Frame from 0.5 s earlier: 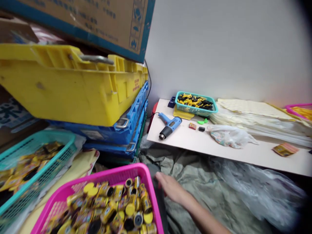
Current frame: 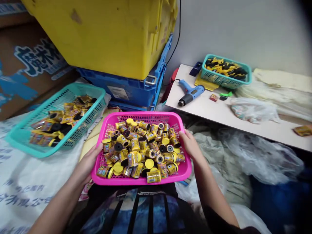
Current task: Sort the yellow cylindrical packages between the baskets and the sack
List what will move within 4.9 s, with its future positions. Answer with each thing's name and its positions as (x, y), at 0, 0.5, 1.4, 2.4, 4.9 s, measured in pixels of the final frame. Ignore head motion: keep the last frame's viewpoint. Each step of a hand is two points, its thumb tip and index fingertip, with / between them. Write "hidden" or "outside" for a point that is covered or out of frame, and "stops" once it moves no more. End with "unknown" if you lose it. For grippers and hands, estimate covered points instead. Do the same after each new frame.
pink basket of yellow cylindrical packages: (141, 148) (133, 150) (137, 149) stops
yellow cylindrical package: hidden hidden (132, 153) (125, 152) hidden
left hand: (108, 145)/(108, 141) (95, 160)/(94, 148) (136, 161)/(138, 160) (130, 155)/(132, 137) unknown
right hand: (179, 132)/(175, 133) (169, 156)/(169, 145) (160, 152)/(158, 143) (161, 153)/(164, 140) (220, 71)/(219, 76)

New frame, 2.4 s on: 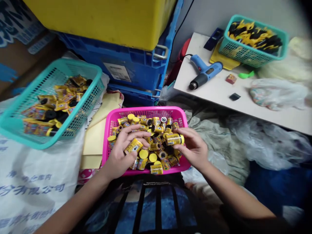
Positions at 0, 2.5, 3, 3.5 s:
pink basket of yellow cylindrical packages: (145, 141) (145, 141) (173, 130) (239, 133)
right hand: (173, 146)/(177, 131) (258, 37)/(251, 47) (208, 137)/(197, 134) (250, 150)/(232, 148)

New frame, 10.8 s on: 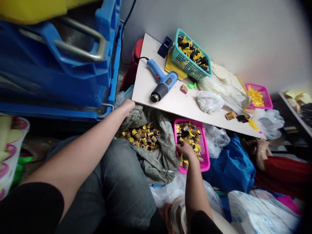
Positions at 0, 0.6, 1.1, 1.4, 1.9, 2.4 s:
right hand: (177, 142)/(179, 139) (181, 134)/(184, 134) (167, 132)/(168, 129) (179, 144)/(180, 141) (183, 127)/(188, 129) (165, 128)/(168, 125)

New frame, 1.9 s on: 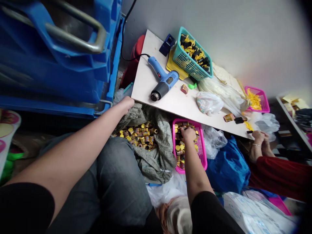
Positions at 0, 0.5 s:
right hand: (181, 128)/(186, 130) (163, 128)/(167, 125)

